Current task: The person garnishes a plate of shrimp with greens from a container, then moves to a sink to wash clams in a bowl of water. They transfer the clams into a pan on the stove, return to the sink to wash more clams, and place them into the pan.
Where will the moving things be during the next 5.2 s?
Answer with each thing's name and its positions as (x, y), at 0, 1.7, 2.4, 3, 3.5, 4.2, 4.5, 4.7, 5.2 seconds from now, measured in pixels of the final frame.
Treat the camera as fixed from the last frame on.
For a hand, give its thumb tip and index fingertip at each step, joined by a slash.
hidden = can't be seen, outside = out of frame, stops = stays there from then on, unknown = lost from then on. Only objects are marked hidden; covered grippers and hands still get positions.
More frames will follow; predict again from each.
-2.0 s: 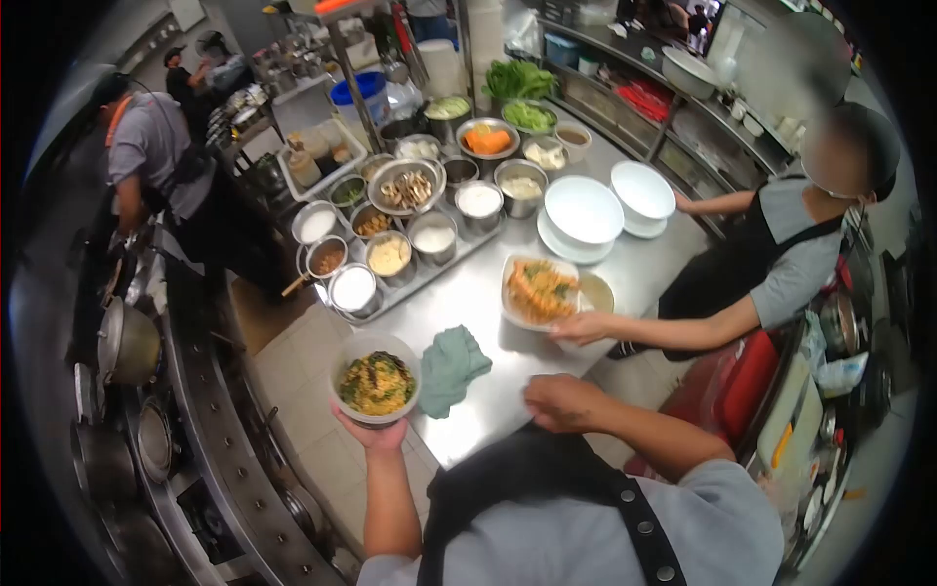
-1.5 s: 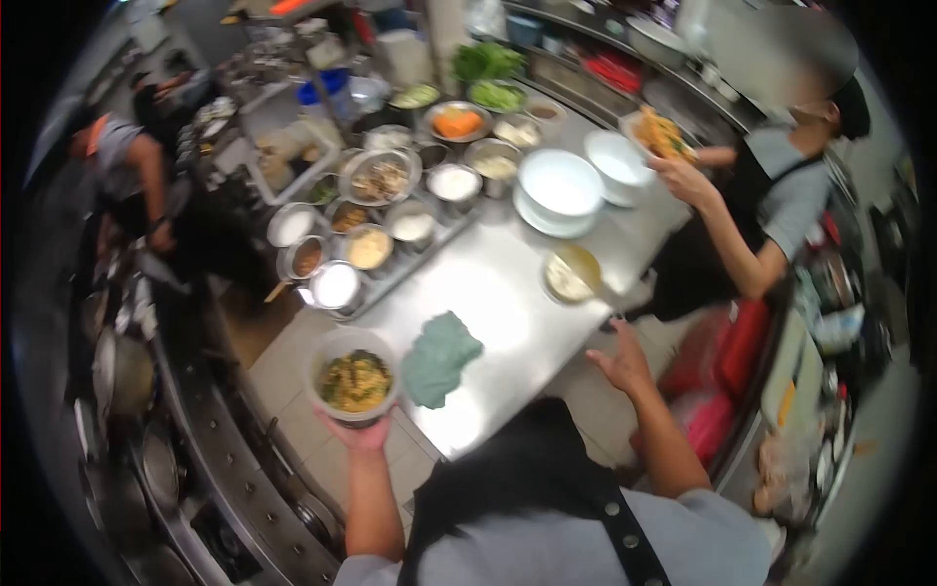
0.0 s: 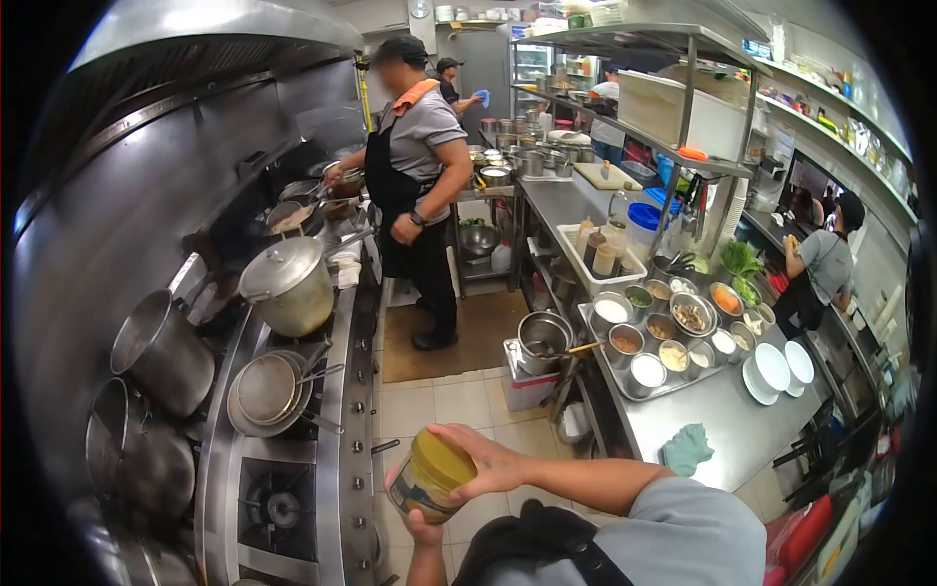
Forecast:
left hand: (406, 507)/(400, 466) (437, 368)/(411, 355) outside outside outside unknown
right hand: (459, 494)/(430, 423) (507, 166)/(491, 152) (482, 449)/(467, 449) (462, 551)/(462, 538) outside outside unknown

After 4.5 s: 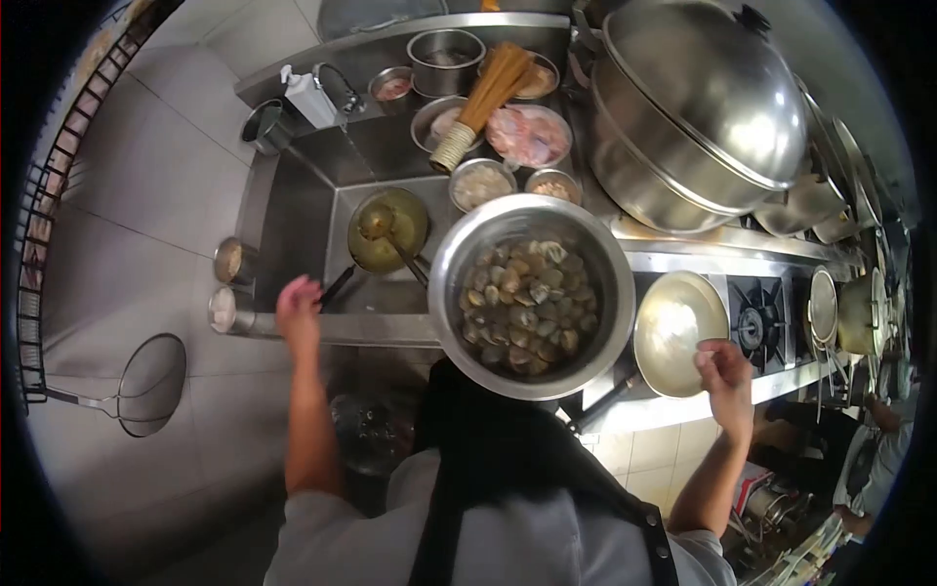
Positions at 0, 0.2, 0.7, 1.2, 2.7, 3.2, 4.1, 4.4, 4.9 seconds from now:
handful of clams: hidden hidden hidden hidden hidden (550, 264) (536, 261) (527, 263) (537, 257)
left hand: (305, 284)/(304, 275) (328, 181)/(327, 174) (340, 106)/(357, 104) (338, 116)/(354, 116) (486, 253)/(498, 237) (558, 243)/(548, 235) (544, 223)/(555, 225) (544, 225)/(555, 229) (535, 213)/(536, 219)
right hand: (697, 354)/(701, 348) (682, 311)/(692, 300) (329, 99)/(347, 93) (344, 120)/(349, 124) (566, 264)/(585, 254) (566, 239)/(573, 248) (569, 234)/(554, 235) (551, 236)/(545, 241) (552, 222)/(546, 224)

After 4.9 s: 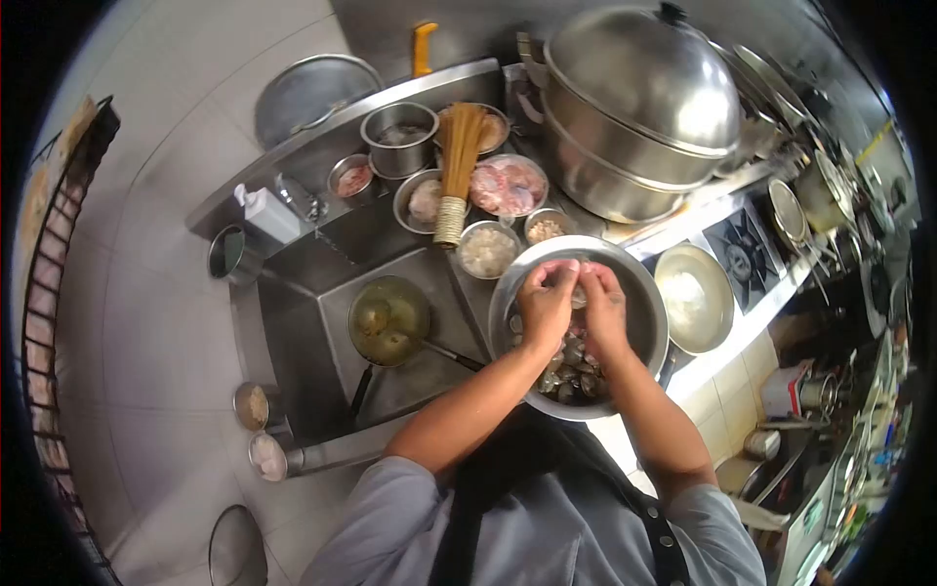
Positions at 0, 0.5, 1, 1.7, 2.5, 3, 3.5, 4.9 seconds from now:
handful of clams: (577, 294) (541, 299) (725, 272) (703, 316) (696, 310) (696, 310) (696, 310) hidden
handful of clams: hidden hidden hidden hidden (590, 281) (580, 291) (613, 264) (698, 299)
left hand: (570, 260)/(568, 263) (544, 277)/(531, 258) (737, 265)/(731, 257) (741, 285)/(730, 284) (588, 276)/(558, 278) (570, 263)/(570, 268) (591, 245)/(592, 246) (720, 266)/(699, 269)
right hand: (589, 262)/(580, 264) (553, 271)/(555, 268) (741, 265)/(737, 264) (720, 305)/(715, 301) (597, 277)/(601, 294) (588, 281)/(592, 279) (616, 267)/(617, 251) (719, 285)/(714, 285)

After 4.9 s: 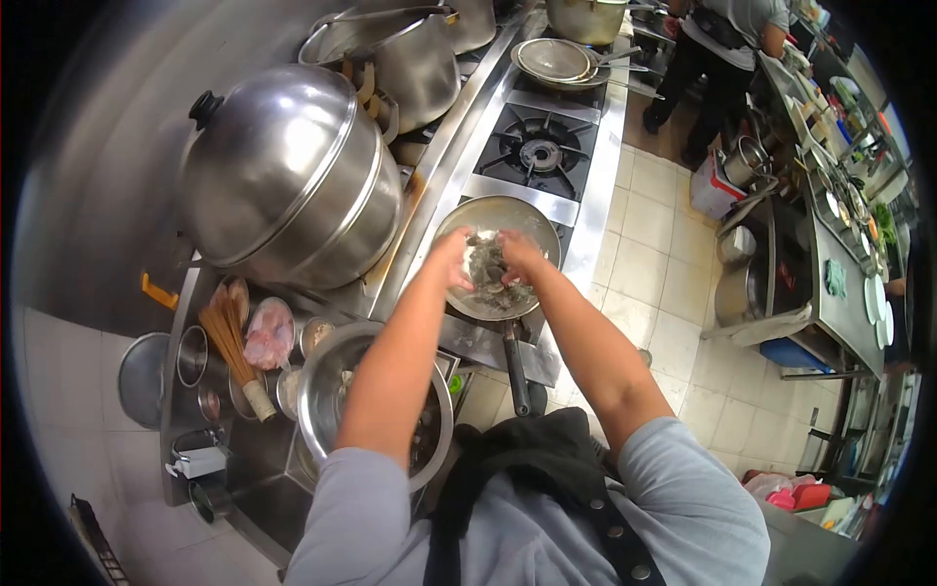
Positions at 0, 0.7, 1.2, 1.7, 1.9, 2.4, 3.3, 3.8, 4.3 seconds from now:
handful of clams: (486, 262) (473, 293) hidden hidden hidden hidden hidden hidden hidden
handful of clams: hidden hidden (386, 419) (354, 407) (344, 411) (340, 428) (381, 384) (343, 416) (329, 428)
left hand: (468, 220)/(465, 235) (295, 414)/(299, 398) (389, 453)/(350, 395) (358, 418)/(354, 394) (343, 414)/(343, 396) (328, 435)/(319, 409) (339, 407)/(347, 403) (307, 420)/(319, 407) (287, 426)/(298, 411)
right hand: (494, 230)/(498, 227) (443, 261)/(439, 252) (407, 425)/(396, 388) (361, 417)/(347, 388) (344, 417)/(337, 393) (330, 412)/(332, 406) (352, 384)/(355, 374) (325, 394)/(333, 389) (322, 408)/(326, 403)

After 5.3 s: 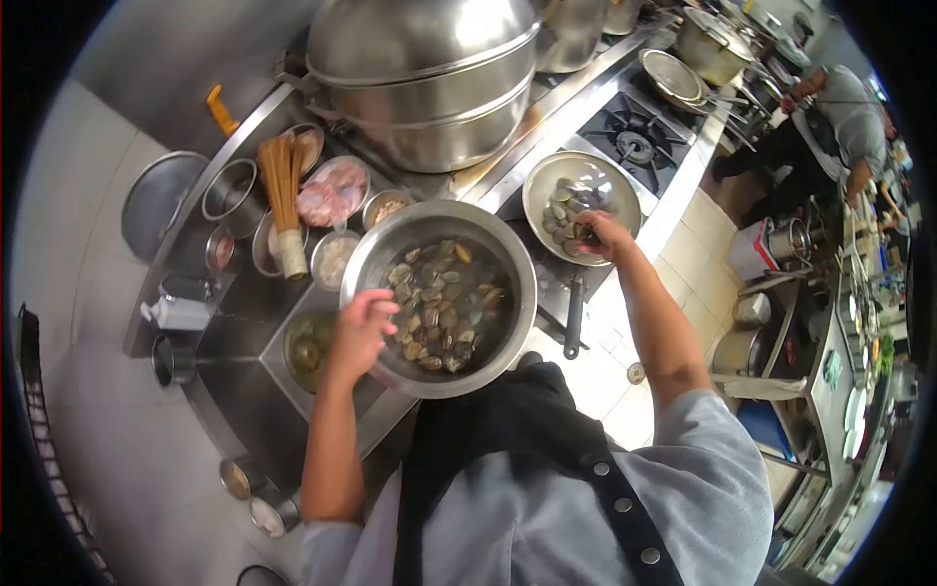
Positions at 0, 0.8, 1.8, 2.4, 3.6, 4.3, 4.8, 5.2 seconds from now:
handful of clams: hidden hidden (464, 266) (492, 236) hidden hidden (564, 212) hidden
left hand: (384, 302)/(386, 294) (446, 328)/(459, 315) (428, 269)/(442, 263) (497, 303)/(499, 281) (401, 304)/(394, 288) (416, 327)/(409, 308) (264, 346)/(265, 343) (212, 341)/(212, 339)
right hand: (578, 212)/(577, 215) (575, 205)/(575, 193) (460, 266)/(450, 253) (485, 223)/(481, 220) (485, 337)/(480, 330) (483, 344)/(486, 335) (558, 229)/(565, 223) (558, 206)/(561, 192)

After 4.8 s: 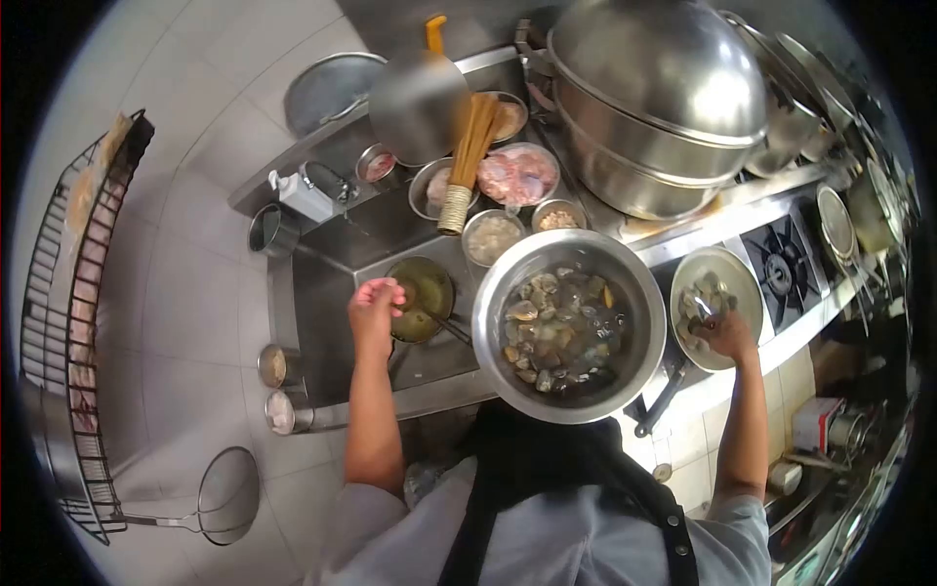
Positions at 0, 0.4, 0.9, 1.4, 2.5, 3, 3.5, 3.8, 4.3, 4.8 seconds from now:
large steel bowl of clams: (568, 325) (568, 325) (568, 325) (568, 325) hidden hidden (844, 454) (847, 471) (865, 450) (886, 410)
left hand: (391, 279)/(392, 277) (327, 240)/(328, 237) (346, 215)/(349, 213) (351, 243)/(354, 241) unknown
right hand: (696, 323)/(702, 320) (705, 302)/(712, 290) (708, 397)/(721, 388) (678, 405)/(691, 401) unknown

